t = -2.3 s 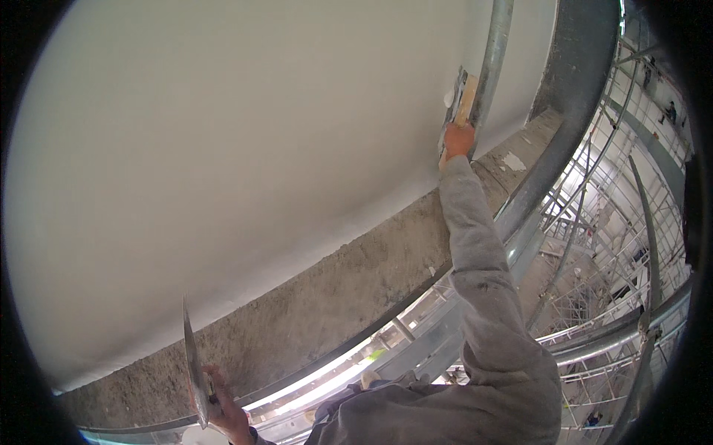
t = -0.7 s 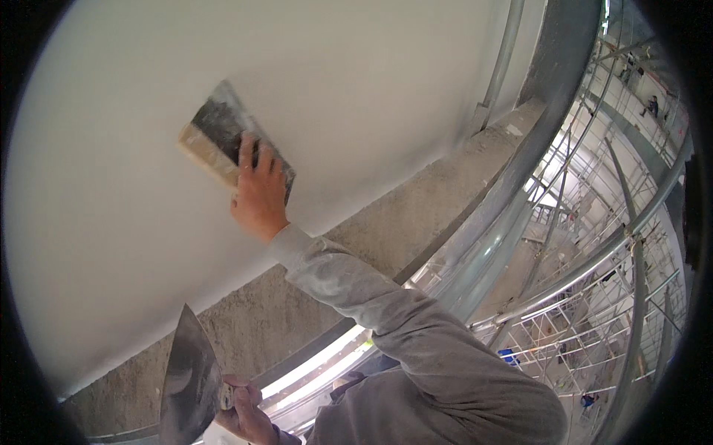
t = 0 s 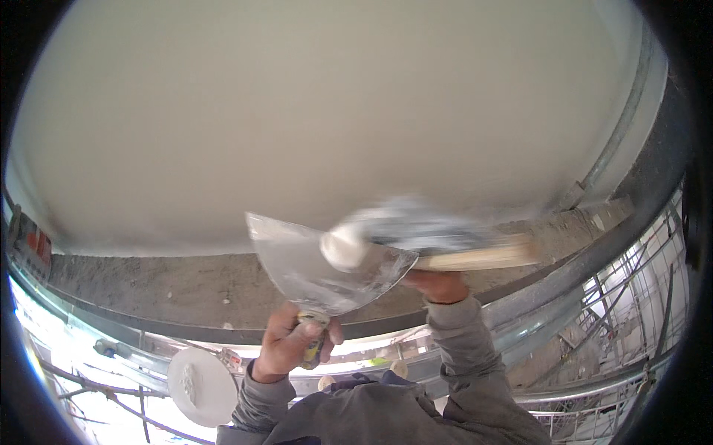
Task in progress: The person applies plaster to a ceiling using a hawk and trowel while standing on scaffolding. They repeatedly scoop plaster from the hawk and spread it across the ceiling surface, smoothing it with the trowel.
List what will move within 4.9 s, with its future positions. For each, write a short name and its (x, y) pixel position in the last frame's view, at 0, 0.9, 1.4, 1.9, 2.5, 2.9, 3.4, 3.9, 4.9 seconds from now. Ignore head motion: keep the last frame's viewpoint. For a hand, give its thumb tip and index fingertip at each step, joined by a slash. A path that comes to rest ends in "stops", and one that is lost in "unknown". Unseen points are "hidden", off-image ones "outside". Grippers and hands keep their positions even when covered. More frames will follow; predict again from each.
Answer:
wide skimming blade with wooden grip: (440, 237) (565, 171) (534, 175) (400, 159) (384, 175) (478, 214) (481, 239) (587, 180) (516, 192)
metal putty knife with yellow handle: (323, 276) (329, 253) (295, 260) (215, 273) (230, 272) (317, 271) (287, 268) (291, 266) (173, 283)
left hand: (307, 321)/(322, 310) (347, 286)/(355, 291) (308, 288)/(309, 277) (212, 304)/(235, 300) (223, 312)/(240, 302) (314, 318)/(329, 312) (318, 328)/(330, 293) (307, 310)/(322, 291) (192, 320)/(218, 317)
right hand: (393, 267)/(393, 240) (559, 178)/(568, 169) (524, 185)/(537, 173) (379, 185)/(418, 155) (383, 228)/(388, 195) (484, 241)/(483, 214) (487, 263)/(486, 245) (576, 195)/(579, 186) (507, 206)/(508, 201)

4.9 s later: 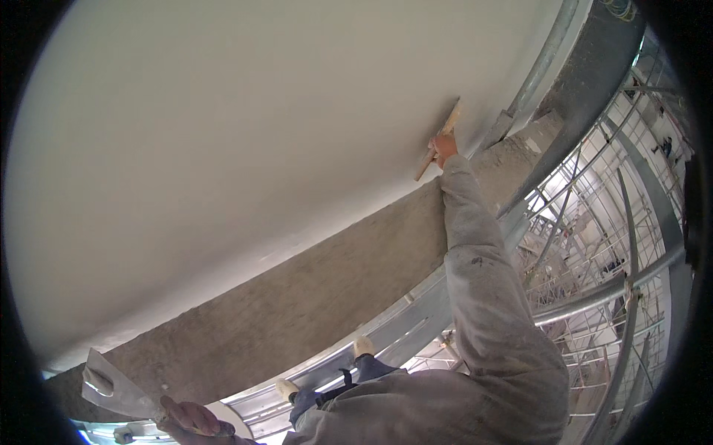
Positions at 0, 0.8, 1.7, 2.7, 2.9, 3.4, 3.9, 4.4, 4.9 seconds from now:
wide skimming blade with wooden grip: (441, 137) (182, 237) (468, 397) (454, 318) (450, 319) (564, 283) (532, 135) (507, 88) (490, 91)
metal putty knife with yellow handle: (120, 392) hidden (292, 403) (430, 304) (446, 300) (415, 303) (354, 272) (394, 251) (382, 254)
right hand: (435, 153)/(434, 148) (167, 249)/(194, 210) (448, 411)/(458, 386) (487, 313)/(477, 311) (479, 317)/(471, 315) (580, 294)/(573, 269) (525, 142)/(529, 138) (497, 96)/(505, 89) (484, 97)/(493, 86)

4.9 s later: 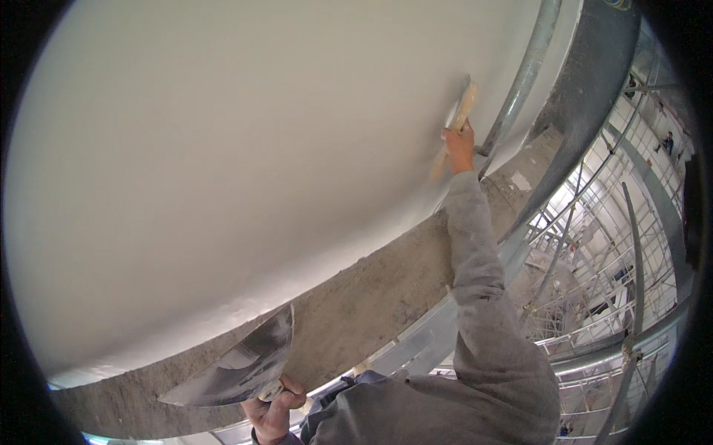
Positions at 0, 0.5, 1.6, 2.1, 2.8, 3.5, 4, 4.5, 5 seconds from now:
wide skimming blade with wooden grip: (458, 122) (316, 146) (257, 385) (347, 219) (469, 156) (462, 121) (435, 142) (355, 168) (236, 207)
metal putty knife with yellow handle: (245, 369) (178, 416) (174, 399) (138, 378) (227, 332) (193, 360) (178, 382) (161, 398) (139, 415)
left hand: (288, 392)/(288, 397) outside/(205, 423) (186, 438)/(204, 428) (166, 426)/(175, 382) (249, 400)/(253, 347) (222, 412)/(229, 378) (200, 427)/(206, 395) (176, 433)/(173, 399) outside/(145, 417)
right hand: (449, 132)/(462, 115) (301, 176)/(329, 125) (288, 407)/(242, 391) (364, 258)/(356, 227) (472, 211)/(470, 190) (447, 132)/(468, 119) (419, 159)/(443, 131) (334, 199)/(365, 164) (223, 247)/(248, 208)

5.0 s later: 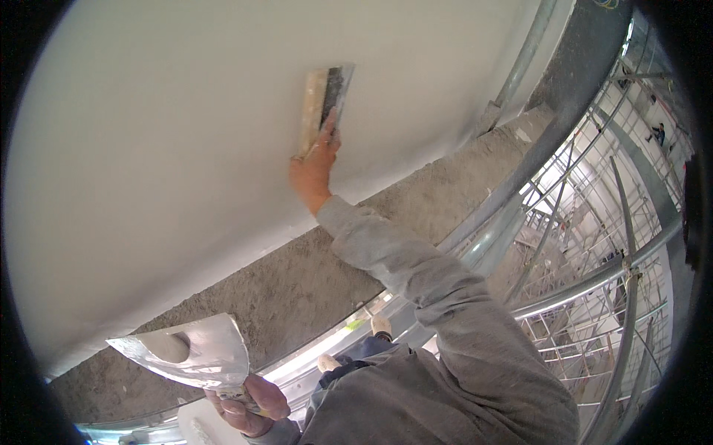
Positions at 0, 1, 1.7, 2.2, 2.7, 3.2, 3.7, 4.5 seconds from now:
wide skimming blade with wooden grip: (322, 117) (495, 168) (516, 212) (515, 182) (505, 176) (460, 179) (511, 164) (481, 104)
metal putty knife with yellow handle: (198, 356) (347, 251) (469, 185) (446, 180) (406, 195) (465, 172) (434, 191) (309, 249)
left hand: (223, 402)/(205, 359) (354, 307)/(364, 293) (487, 214)/(483, 210) (468, 200)/(462, 194) (440, 206)/(419, 208) (442, 186)/(463, 150) (424, 208)/(434, 178) (361, 284)/(347, 280)
right hand: (299, 158)/(338, 116) (489, 216)/(494, 169) (534, 226)/(523, 216) (532, 189)/(520, 185) (524, 180)/(511, 175) (482, 185)/(476, 185) (526, 186)/(522, 181) (471, 112)/(474, 111)

